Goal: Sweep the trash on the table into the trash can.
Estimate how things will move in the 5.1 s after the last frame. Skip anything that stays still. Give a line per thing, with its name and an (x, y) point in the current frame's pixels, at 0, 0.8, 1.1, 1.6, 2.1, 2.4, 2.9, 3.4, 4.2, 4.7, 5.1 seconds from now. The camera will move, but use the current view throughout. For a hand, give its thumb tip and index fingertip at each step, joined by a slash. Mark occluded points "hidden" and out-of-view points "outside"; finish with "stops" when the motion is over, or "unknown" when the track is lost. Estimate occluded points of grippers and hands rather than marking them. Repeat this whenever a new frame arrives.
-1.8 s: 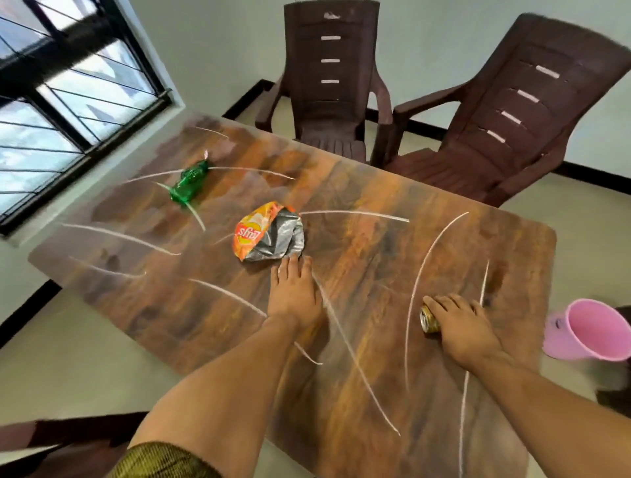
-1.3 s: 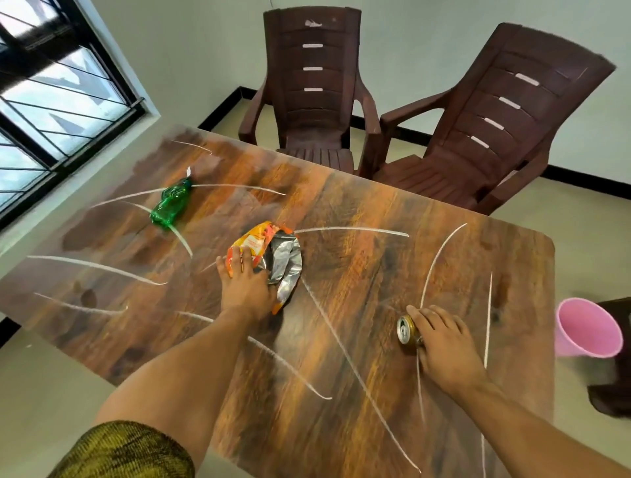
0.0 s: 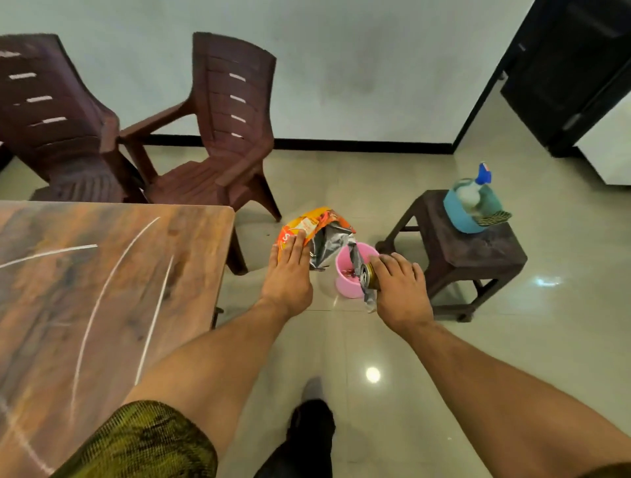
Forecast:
gold drink can: (373, 276) (374, 241) (366, 254) hidden hidden hidden hidden hidden hidden hidden hidden
orange and silver chip bag: (317, 236) (335, 238) (337, 243) (354, 252) (365, 259) (353, 270) stops
left hand: (304, 276)/(305, 237) (341, 252)/(332, 233) (344, 256)/(336, 238) (360, 266)/(355, 250) (366, 272)/(364, 263) (347, 274)/(345, 263) (357, 250)/(348, 237) (333, 275)/(307, 266) outside outside outside
right hand: (380, 293)/(373, 256) (385, 254)/(373, 236) (376, 264)/(363, 252) (372, 237)/(372, 239) (373, 248)/(374, 247) (367, 270)/(363, 258) (365, 247)/(362, 236) (344, 280)/(331, 261) outside outside outside

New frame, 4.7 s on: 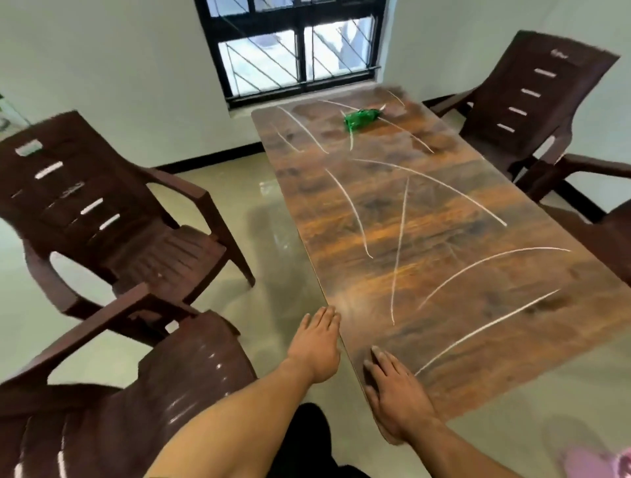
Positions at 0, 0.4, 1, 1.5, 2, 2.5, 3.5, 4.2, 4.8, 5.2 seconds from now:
crushed green plastic bottle: (361, 119) (361, 119) (361, 119) (361, 119) (364, 121) (370, 127) (432, 267) (515, 331) (497, 311) (552, 314)
left hand: (336, 343)/(337, 307) (330, 244)/(331, 221) (327, 143)/(334, 129) (331, 124)/(332, 115) (327, 125)/(331, 116) (366, 111)/(366, 100) (401, 243)/(439, 236) (502, 310)/(545, 301) (520, 328)/(543, 295) (596, 328)/(616, 291)
right hand: (365, 383)/(363, 357) (361, 328)/(360, 328) (345, 171)/(358, 172) (349, 168)/(353, 183) (347, 103)/(370, 102) (364, 124)/(382, 129) (396, 310)/(425, 329) (485, 383)/(472, 394) (555, 362)/(580, 353) (571, 378)/(570, 345)

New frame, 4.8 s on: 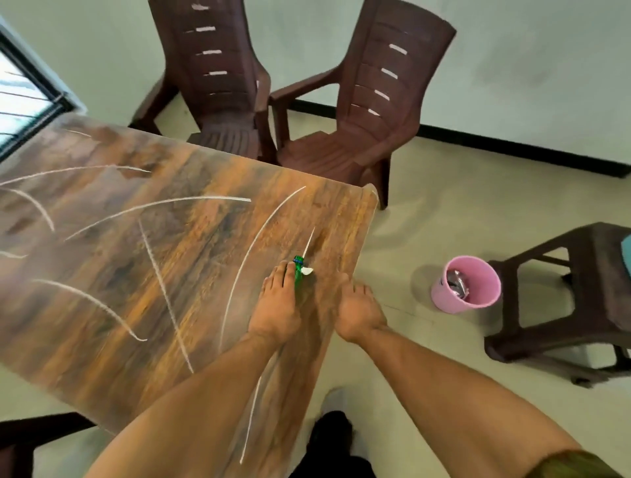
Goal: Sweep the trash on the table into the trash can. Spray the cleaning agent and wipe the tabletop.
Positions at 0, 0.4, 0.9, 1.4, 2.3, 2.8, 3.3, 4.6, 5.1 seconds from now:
crushed green plastic bottle: (298, 273) (338, 233) (439, 236) (469, 284) (454, 289) stops
left hand: (291, 301)/(288, 259) (343, 245)/(334, 208) (455, 229)/(452, 201) (487, 267)/(478, 250) (486, 263)/(470, 249) (543, 267)/(525, 242) outside outside outside
right hand: (333, 302)/(346, 275) (354, 299)/(342, 270) (485, 226)/(485, 222) (485, 256)/(478, 260) (495, 267)/(494, 270) (567, 269)/(565, 258) outside outside outside

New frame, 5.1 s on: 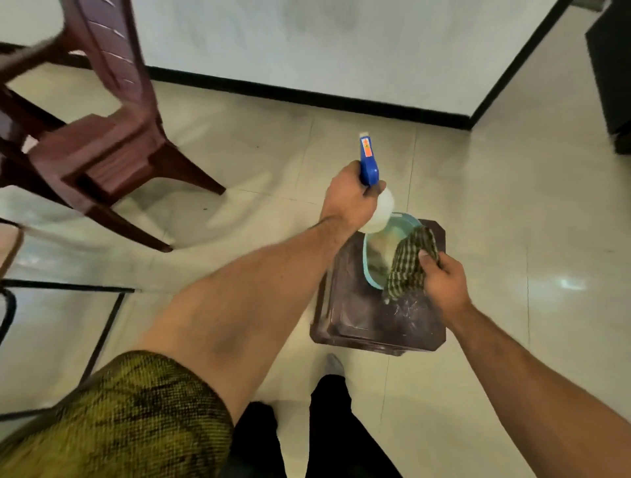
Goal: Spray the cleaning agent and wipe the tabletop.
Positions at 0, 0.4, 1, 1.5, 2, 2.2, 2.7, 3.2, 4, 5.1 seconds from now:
white spray bottle with blue nozzle: (374, 195) (159, 281) outside outside outside outside outside outside outside outside
green checked cloth: (409, 264) (233, 286) outside outside outside outside outside outside outside outside
left hand: (381, 182)/(371, 178) (165, 279)/(152, 291) outside outside outside outside outside outside outside outside
right hand: (420, 253)/(415, 258) (223, 274)/(231, 272) outside outside outside outside outside (21, 265)/outside outside outside

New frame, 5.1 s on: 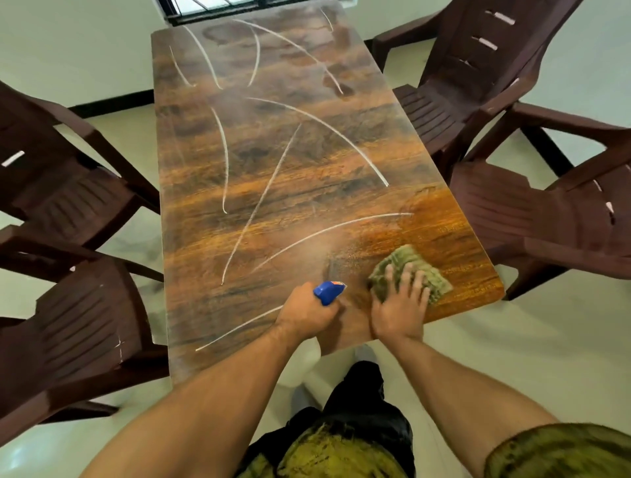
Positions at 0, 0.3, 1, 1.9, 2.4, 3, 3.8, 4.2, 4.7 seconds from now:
white spray bottle with blue nozzle: (308, 340) (297, 357) (240, 388) (201, 450) (114, 477) (114, 430) (117, 319) (168, 253) (187, 230)
green checked cloth: (408, 276) (387, 311) (376, 273) (277, 314) (270, 312) (196, 368) (256, 271) (263, 260) (275, 276)
left hand: (336, 301)/(318, 309) (330, 318)/(312, 325) (257, 333)/(252, 345) (205, 379)/(195, 406) (134, 406)/(114, 434) (142, 380)/(128, 394) (156, 282)/(144, 289) (214, 241)/(195, 236) (230, 227)/(216, 221)
right hand: (372, 292)/(389, 270) (381, 344)/(371, 308) (343, 290)/(358, 263) (252, 345)/(254, 309) (231, 324)/(254, 297) (162, 407)/(173, 363) (225, 286)/(244, 259) (241, 275)/(258, 248) (245, 267)/(273, 259)

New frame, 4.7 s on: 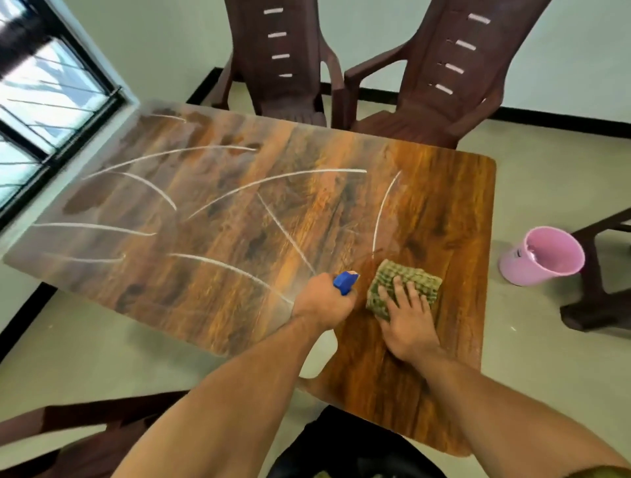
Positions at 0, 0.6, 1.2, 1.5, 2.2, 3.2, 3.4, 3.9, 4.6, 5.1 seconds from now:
white spray bottle with blue nozzle: (325, 332) (329, 233) (319, 180) (314, 171) (292, 170) (250, 223) (250, 244) (220, 306) (185, 369) (159, 344)
green checked cloth: (403, 290) (385, 272) (397, 201) (393, 174) (355, 144) (356, 208) (323, 233) (305, 297) (293, 356) (258, 335)
left hand: (353, 290)/(339, 298) (358, 202)/(346, 206) (348, 155)/(340, 154) (343, 147)/(335, 147) (319, 150)/(310, 150) (287, 205)/(274, 205) (291, 226)/(277, 225) (265, 291)/(254, 292) (232, 355)/(226, 354) (207, 322)/(194, 326)
right hand: (377, 311)/(381, 284) (354, 279)/(375, 255) (372, 190)/(398, 183) (366, 167)/(388, 156) (338, 154)/(344, 136) (327, 208)/(347, 194) (306, 252)/(312, 226) (287, 323)/(288, 290) (268, 379)/(281, 344) (229, 346)/(256, 316)

